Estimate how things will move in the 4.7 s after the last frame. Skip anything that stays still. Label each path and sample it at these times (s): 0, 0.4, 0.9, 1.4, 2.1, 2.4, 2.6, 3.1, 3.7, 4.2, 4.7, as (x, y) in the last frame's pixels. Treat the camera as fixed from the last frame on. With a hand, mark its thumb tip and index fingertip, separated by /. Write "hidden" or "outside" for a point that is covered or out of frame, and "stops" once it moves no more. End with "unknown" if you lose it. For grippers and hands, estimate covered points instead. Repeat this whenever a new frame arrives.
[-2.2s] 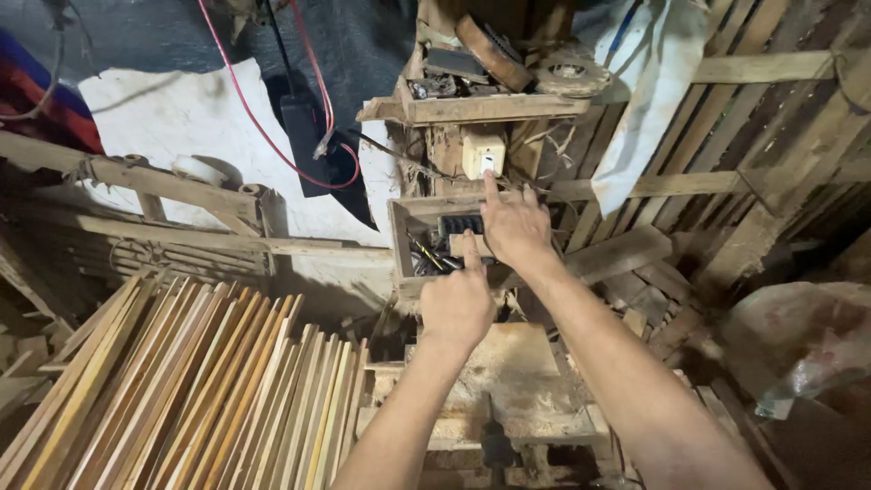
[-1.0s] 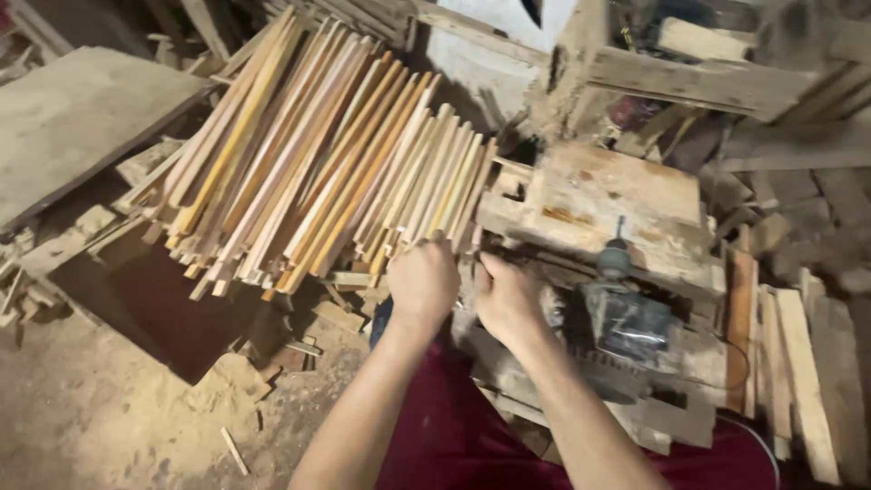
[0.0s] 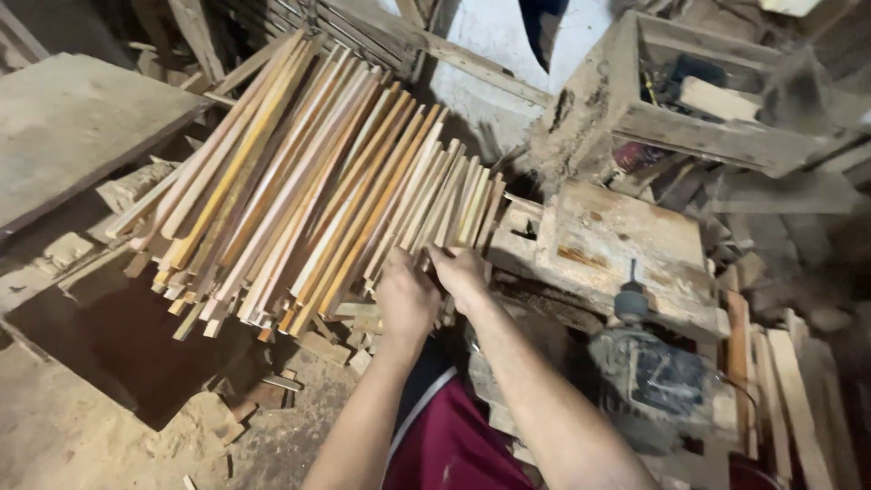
thin pale wooden stick: hidden (574, 225) (710, 268) (698, 266) (716, 277) (715, 279) (716, 280) (714, 281) (716, 284) stops
left hand: (418, 274)/(411, 265) (461, 274)/(457, 255) (602, 255)/(607, 239) (610, 258)/(621, 253) (624, 256)/(635, 250) (620, 259)/(629, 253) (622, 258)/(629, 253) (619, 259)/(625, 257) stops
right hand: (425, 240)/(430, 255) (520, 232)/(517, 244) (723, 258)/(702, 274) (706, 277)/(700, 293) (661, 272)/(674, 264) (661, 274)/(674, 267) stops

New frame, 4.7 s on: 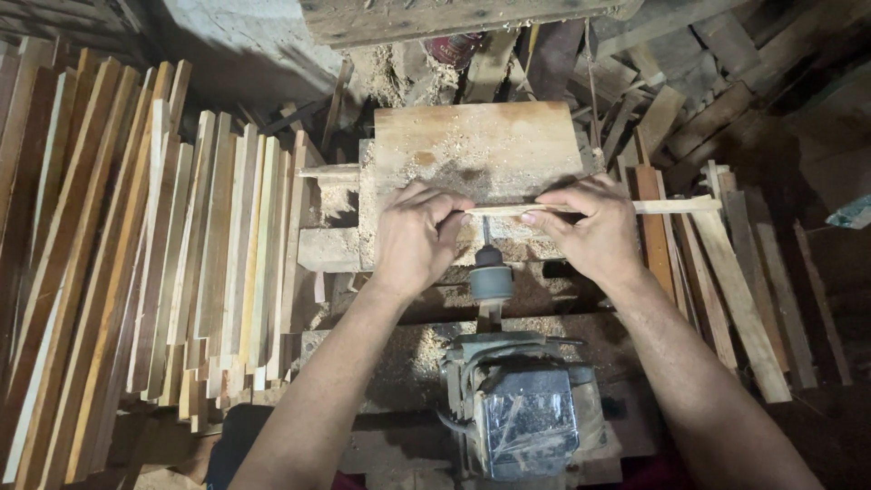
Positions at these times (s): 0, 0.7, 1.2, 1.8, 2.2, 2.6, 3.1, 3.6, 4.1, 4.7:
thin pale wooden stick: (592, 208) (567, 196) (567, 198) (568, 202) (568, 204) (568, 205) (568, 212) (546, 197) (546, 199) (548, 205)
left hand: (463, 218)/(467, 215) (449, 218)/(456, 200) (451, 213)/(456, 202) (451, 215)/(454, 206) (450, 217)/(455, 208) (452, 218)/(455, 209) (455, 223)/(459, 217) (448, 217)/(453, 201) (446, 214)/(451, 202) (445, 218)/(449, 208)

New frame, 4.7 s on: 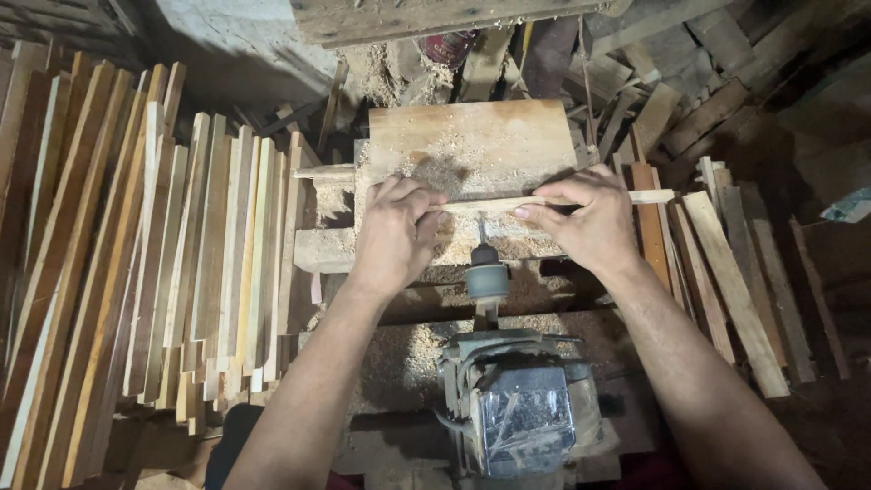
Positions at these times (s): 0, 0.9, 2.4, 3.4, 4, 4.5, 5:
thin pale wooden stick: (543, 203) (544, 211) (520, 202) (518, 200) (497, 198) (496, 202) (497, 206)

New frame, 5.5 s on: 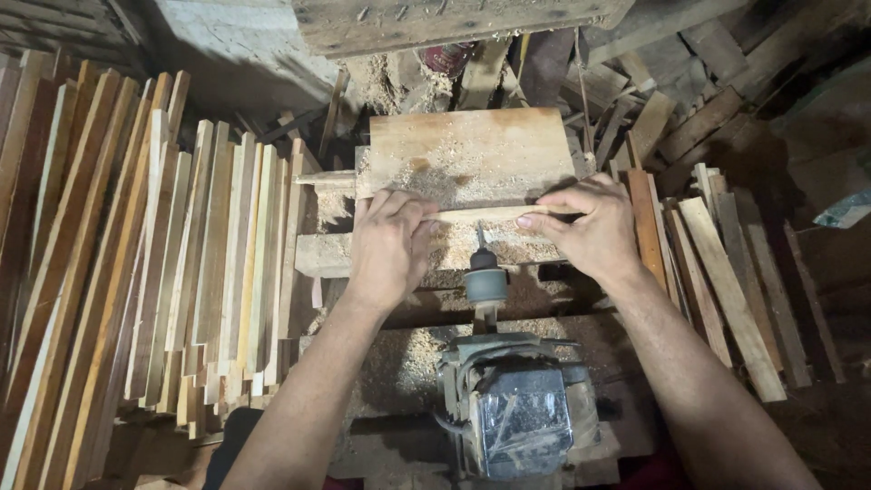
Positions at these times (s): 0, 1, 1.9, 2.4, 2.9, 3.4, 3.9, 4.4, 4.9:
thin pale wooden stick: (497, 214) (475, 206) (475, 210) (475, 212) (469, 212) (452, 207) (452, 210) (451, 214) (451, 220)
right hand: (524, 221)/(539, 206) (520, 213)/(534, 197) (520, 217)/(536, 202) (522, 221)/(536, 207) (518, 218)/(532, 203) (516, 211)/(525, 197) (513, 216)/(524, 201) (518, 221)/(526, 204) (515, 227)/(524, 212)

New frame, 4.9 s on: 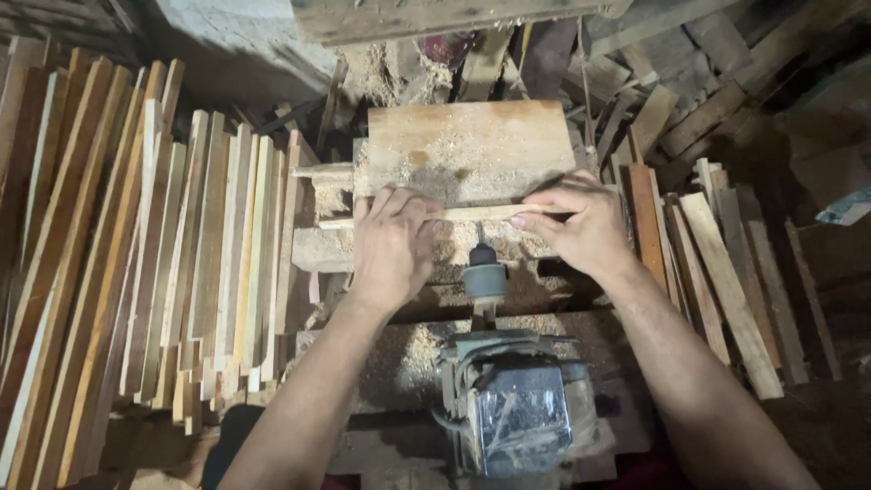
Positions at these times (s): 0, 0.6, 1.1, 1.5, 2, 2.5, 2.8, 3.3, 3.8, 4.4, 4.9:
thin pale wooden stick: (450, 215) (430, 203) (427, 205) (427, 209) (426, 210) (427, 214) (411, 204) (406, 205) (407, 208) (407, 212) (401, 202)
right hand: (515, 222)/(524, 207) (515, 207)/(522, 192) (513, 208)/(520, 193) (519, 212)/(523, 200) (518, 214)/(523, 200) (520, 217)/(522, 202) (520, 209)/(518, 193) (510, 207)/(516, 190) (513, 210)/(516, 195) (516, 213)/(519, 200) (515, 206)/(517, 178)

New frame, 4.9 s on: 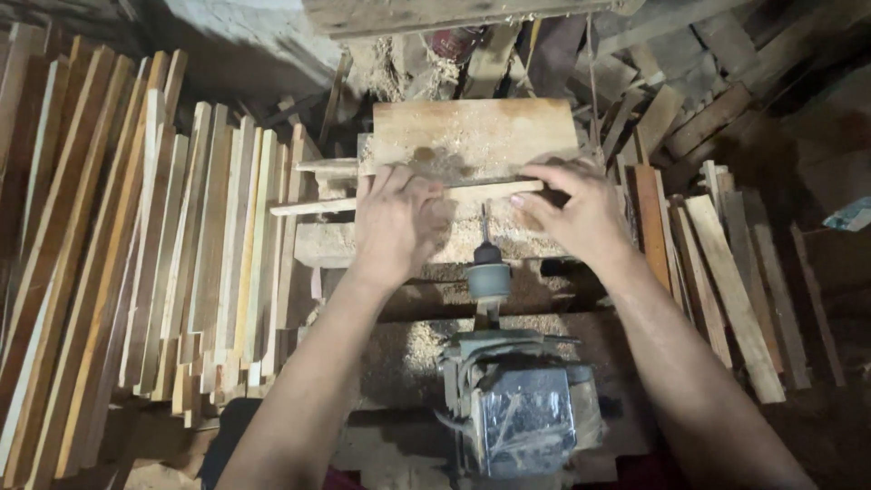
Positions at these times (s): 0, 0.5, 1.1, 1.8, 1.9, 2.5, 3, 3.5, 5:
thin pale wooden stick: (406, 197) (390, 203) (390, 206) (390, 210) (390, 213) (375, 202) (365, 207) (365, 209) (664, 172)
left hand: (431, 233)/(434, 198) (444, 209)/(448, 195) (444, 210)/(449, 202) (443, 211)/(449, 206) (444, 213)/(449, 208) (453, 217)/(452, 194) (438, 215)/(446, 199) (439, 211)/(446, 204) (645, 231)/(632, 203)
right hand: (520, 204)/(523, 175) (514, 206)/(514, 190) (512, 208)/(515, 194) (516, 212)/(517, 197) (515, 213)/(517, 200) (514, 205)/(513, 188) (503, 206)/(503, 192) (508, 209)/(506, 195) (709, 279)/(719, 267)

